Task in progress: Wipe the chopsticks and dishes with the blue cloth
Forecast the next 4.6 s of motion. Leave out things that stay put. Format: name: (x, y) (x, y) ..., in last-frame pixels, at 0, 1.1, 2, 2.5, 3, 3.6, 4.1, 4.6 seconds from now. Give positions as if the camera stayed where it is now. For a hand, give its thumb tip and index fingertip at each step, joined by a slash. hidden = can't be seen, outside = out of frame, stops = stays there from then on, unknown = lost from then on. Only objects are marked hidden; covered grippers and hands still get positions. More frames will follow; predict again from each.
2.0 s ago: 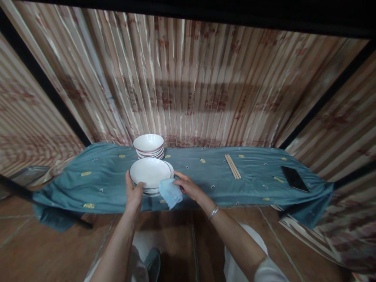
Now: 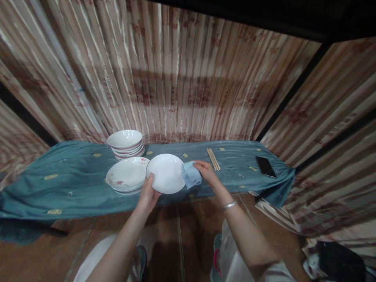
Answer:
small white plate: (166, 173) (189, 181) (177, 174) (186, 178) (191, 189) (182, 181) (184, 181) (190, 187)
light blue cloth: hidden (175, 184) (183, 178) (174, 183) (185, 168) (192, 173) (194, 173) (178, 169)
left hand: (153, 173)/(154, 168) (172, 172)/(179, 176) (164, 170)/(166, 170) (169, 171)/(174, 173) (178, 177)/(180, 175) (168, 174)/(168, 170) (170, 174)/(170, 171) (174, 176)/(178, 174)

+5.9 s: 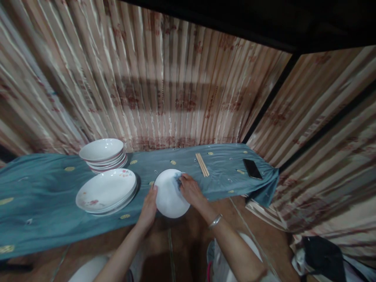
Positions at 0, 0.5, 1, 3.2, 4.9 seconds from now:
small white plate: (172, 193) (175, 196) (165, 188) (172, 188) (178, 183)
light blue cloth: (179, 182) (161, 188) (159, 210) (175, 169) (179, 173)
left hand: (156, 187)/(160, 184) (156, 188)/(161, 186) (146, 186)/(151, 185) (156, 183)/(160, 181) (164, 178)/(165, 176)
right hand: (183, 185)/(178, 183) (163, 196)/(156, 188) (162, 211)/(156, 214) (177, 178)/(172, 168) (181, 182)/(177, 171)

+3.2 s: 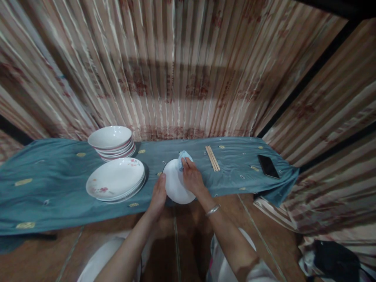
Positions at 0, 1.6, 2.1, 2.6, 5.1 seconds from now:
small white plate: (180, 181) (186, 176) hidden hidden (184, 176)
light blue cloth: (184, 161) (187, 165) (182, 179) (172, 172) (169, 172)
left hand: (164, 175)/(169, 173) (172, 170)/(173, 167) unknown
right hand: (186, 170)/(181, 160) (190, 175)/(186, 163) (188, 186)/(182, 181) (175, 182)/(169, 167) (171, 176)/(167, 171)

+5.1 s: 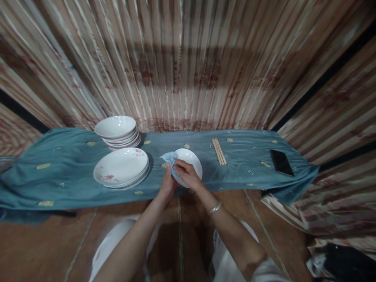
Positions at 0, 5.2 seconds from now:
light blue cloth: (172, 163) (183, 155)
left hand: (168, 162)/(179, 161) (184, 164)/(178, 157)
right hand: (173, 167)/(170, 162) (185, 162)/(183, 154)

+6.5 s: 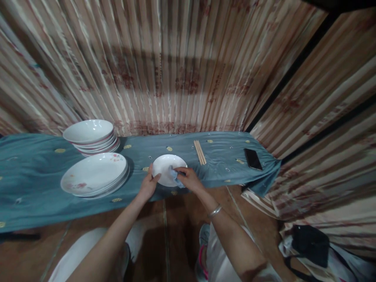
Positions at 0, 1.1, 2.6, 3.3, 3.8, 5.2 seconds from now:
small white plate: hidden (170, 164) (162, 160) (160, 160) (164, 159) (158, 161)
light blue cloth: (175, 174) (197, 156) (157, 151) (171, 148) (155, 152) (156, 168)
right hand: (177, 176)/(170, 172) (198, 154)/(194, 152) (156, 162)/(154, 148) (169, 156)/(174, 143) (158, 162)/(154, 149) (154, 181)/(159, 164)

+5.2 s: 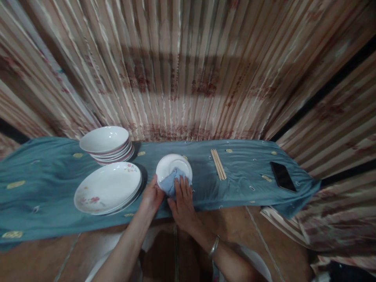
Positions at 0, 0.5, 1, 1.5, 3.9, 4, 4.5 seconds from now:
small white plate: (174, 174) (177, 174) (176, 173) (183, 172) (183, 175) stops
light blue cloth: (172, 183) (181, 168) (175, 183) (173, 171) (173, 168) (179, 167) (193, 162)
left hand: (159, 173)/(165, 168) (163, 172)/(169, 169) (161, 171)/(167, 167) (162, 171)/(169, 169) (169, 178)/(169, 177) stops
right hand: (170, 198)/(177, 179) (178, 182)/(183, 165) (175, 198)/(180, 180) (173, 184)/(171, 167) (177, 181)/(175, 165) (181, 179)/(179, 163) (197, 170)/(198, 157)

